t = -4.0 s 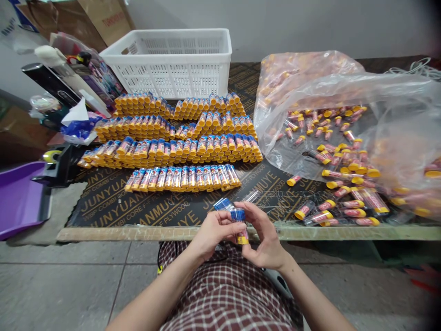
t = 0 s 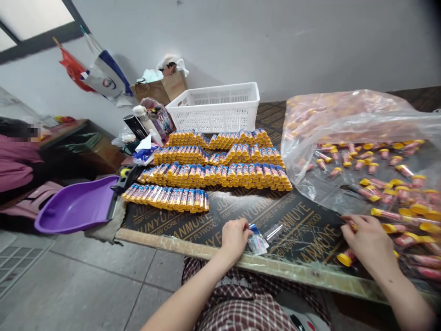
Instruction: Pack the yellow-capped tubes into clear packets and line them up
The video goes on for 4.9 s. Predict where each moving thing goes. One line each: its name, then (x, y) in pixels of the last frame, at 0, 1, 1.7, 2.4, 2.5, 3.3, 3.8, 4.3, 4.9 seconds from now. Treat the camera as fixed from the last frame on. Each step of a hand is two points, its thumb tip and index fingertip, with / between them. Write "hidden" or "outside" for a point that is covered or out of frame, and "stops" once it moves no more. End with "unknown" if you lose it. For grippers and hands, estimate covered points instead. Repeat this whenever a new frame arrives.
yellow-capped tube: hidden (285, 229) (271, 237) (278, 247) (275, 244) (241, 204) stops
clear blue-topped packet: (254, 234) (256, 218) (265, 229) (276, 242) (273, 239) (241, 203) stops
yellow-capped tube: (348, 257) (348, 257) (348, 257) (348, 257) (348, 257) (342, 244) (300, 235) (284, 232) (271, 235)
clear blue-topped packet: hidden hidden hidden hidden hidden (255, 233) (258, 234) (255, 218) (259, 223)
left hand: (252, 232)/(251, 233) (255, 212)/(251, 214) (269, 224)/(263, 218) (282, 240)/(277, 243) (276, 233)/(270, 237) (253, 233)/(250, 234) (252, 233)/(251, 235) (257, 220)/(249, 215) (251, 211)/(249, 218)

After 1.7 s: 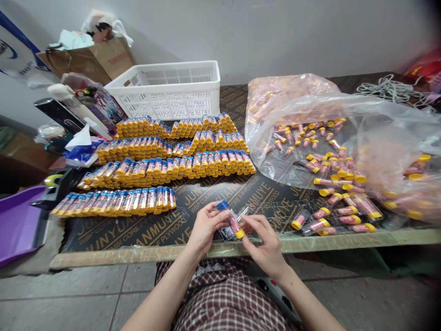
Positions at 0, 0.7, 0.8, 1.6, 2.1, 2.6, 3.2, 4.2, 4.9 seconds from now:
yellow-capped tube: (234, 225) (240, 233) (238, 231) (206, 197) stops
clear blue-topped packet: (229, 217) (239, 228) (237, 226) (206, 195) stops
yellow-capped tube: (300, 220) (300, 220) (300, 220) (294, 214) (260, 216) (246, 217) (234, 223) (236, 237) (196, 198)
clear blue-topped packet: hidden hidden hidden (223, 222) (225, 222) (219, 209) (223, 213) (235, 232) (196, 195)
left hand: (232, 213)/(228, 207) (244, 226)/(241, 228) (239, 220)/(235, 223) (221, 221)/(218, 223) (221, 222)/(220, 223) (221, 210)/(215, 205) (215, 202)/(215, 209) (240, 232)/(236, 228) (205, 192)/(196, 187)
right hand: (247, 234)/(241, 216) (246, 246)/(245, 208) (243, 245)/(246, 206) (291, 217)/(291, 203) (259, 218)/(259, 205) (254, 230)/(249, 217) (245, 235)/(236, 221) (243, 250)/(237, 214) (251, 225)/(248, 200)

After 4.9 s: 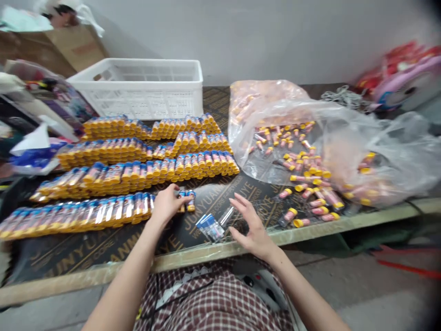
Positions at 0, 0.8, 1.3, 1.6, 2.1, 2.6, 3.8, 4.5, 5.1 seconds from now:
yellow-capped tube: (284, 194) (249, 209) (227, 219) (227, 217) (220, 223) (219, 234) hidden (176, 201) (176, 201)
clear blue-topped packet: hidden (209, 222) (208, 218) (206, 212) (207, 213) (218, 228) hidden (176, 199) (176, 199)
yellow-capped tube: (307, 193) (307, 193) (307, 193) (307, 193) (307, 193) (307, 193) (308, 194) (246, 209) (227, 213)
clear blue-topped packet: hidden hidden hidden hidden hidden hidden hidden (208, 222) (203, 212)
left hand: (191, 195)/(181, 190) (208, 223)/(204, 222) (205, 222)/(204, 224) (205, 210)/(201, 210) (197, 206)/(197, 211) (219, 224)/(216, 223) (190, 199)/(187, 201) (206, 219)/(204, 222) (201, 205)/(200, 208)
right hand: (237, 224)/(233, 200) (247, 210)/(243, 202) (233, 224)/(228, 218) (237, 230)/(233, 217) (232, 236)/(226, 225) (229, 242)/(225, 212) (295, 191)/(305, 189) (245, 211)/(247, 205) (238, 225)/(234, 213)

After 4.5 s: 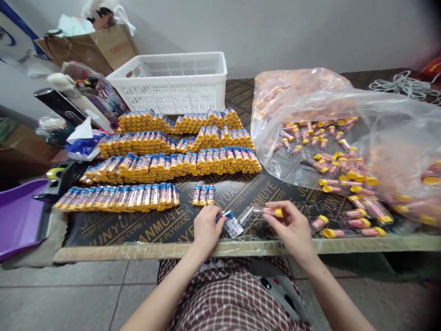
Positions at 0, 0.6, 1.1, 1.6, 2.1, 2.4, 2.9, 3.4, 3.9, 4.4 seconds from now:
yellow-capped tube: (270, 211) (250, 213) (235, 223) (242, 238) (212, 200) (203, 198) (190, 195) stops
clear blue-topped packet: (227, 220) (224, 208) (227, 214) (240, 232) (212, 196) (203, 195) (190, 193) stops
yellow-capped tube: (318, 224) (318, 224) (318, 224) (318, 224) (318, 224) (315, 219) (312, 212) (259, 217) (250, 217) (239, 225)
clear blue-topped packet: hidden hidden hidden hidden hidden hidden (228, 220) (230, 220) (226, 208) (233, 217)
left hand: (225, 216)/(222, 219) (221, 201)/(219, 204) (226, 204)/(225, 204) (246, 230)/(242, 226) (222, 200)/(212, 193) (199, 187)/(189, 185) (224, 218)/(222, 221) (226, 215)/(222, 219) (222, 203)/(220, 204) (231, 209)/(229, 206)
right hand: (267, 213)/(270, 207) (260, 227)/(256, 213) (250, 235)/(240, 222) (251, 250)/(243, 214) (253, 239)/(260, 202) (295, 214)/(297, 203) (302, 210)/(305, 198) (263, 223)/(260, 215) (260, 233)/(256, 220) (253, 236)/(242, 223)

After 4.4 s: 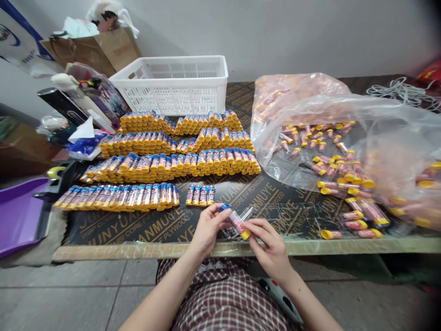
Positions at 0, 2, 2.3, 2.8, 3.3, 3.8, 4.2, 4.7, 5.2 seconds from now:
yellow-capped tube: (238, 225) (184, 194) stops
clear blue-topped packet: (232, 217) (184, 192) stops
yellow-capped tube: hidden hidden (301, 181) (300, 198) (278, 206) (262, 213) (248, 219) (237, 224) (241, 231)
clear blue-topped packet: hidden hidden (231, 221) (234, 223) (230, 212) (227, 209) (229, 208) (234, 217) (240, 225)
yellow-capped tube: hidden hidden (303, 197) (306, 215) stops
left hand: (231, 209)/(228, 206) (221, 215)/(226, 213) (226, 216)/(226, 216) (226, 218)/(225, 221) (231, 213)/(223, 211) (226, 203)/(223, 206) (221, 200)/(220, 205) (237, 210)/(233, 210) (247, 222)/(242, 222)

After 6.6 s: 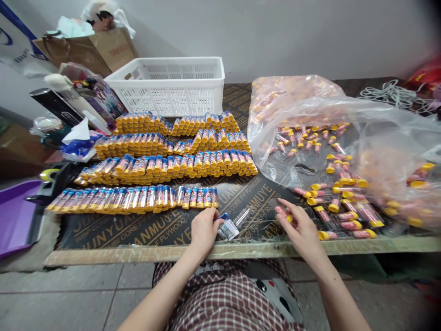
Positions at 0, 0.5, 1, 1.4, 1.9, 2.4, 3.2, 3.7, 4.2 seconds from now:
yellow-capped tube: (285, 214) (254, 217) (246, 217) (234, 225) (239, 237) (231, 203) (227, 195) stops
clear blue-topped packet: (225, 223) (221, 209) (223, 207) (227, 216) (237, 231) (231, 199) (226, 193) stops
yellow-capped tube: (301, 192) (301, 192) (301, 192) (301, 192) (301, 192) (301, 192) (302, 192) (269, 202) (246, 217)
clear blue-topped packet: hidden hidden hidden hidden hidden hidden (230, 223) (228, 223) (224, 210)
left hand: (221, 220)/(219, 221) (225, 212)/(218, 208) (218, 203)/(217, 208) (228, 211)/(225, 207) (244, 233)/(242, 227) (223, 219)/(220, 217) (222, 217)/(223, 220) (220, 218)/(221, 222) (221, 205)/(217, 205)
right hand: (280, 214)/(279, 203) (261, 228)/(261, 216) (255, 233)/(251, 220) (247, 236)/(238, 222) (247, 250)/(239, 214) (235, 210)/(225, 184) (303, 195)/(304, 189) (271, 207)/(272, 200) (255, 233)/(252, 219)

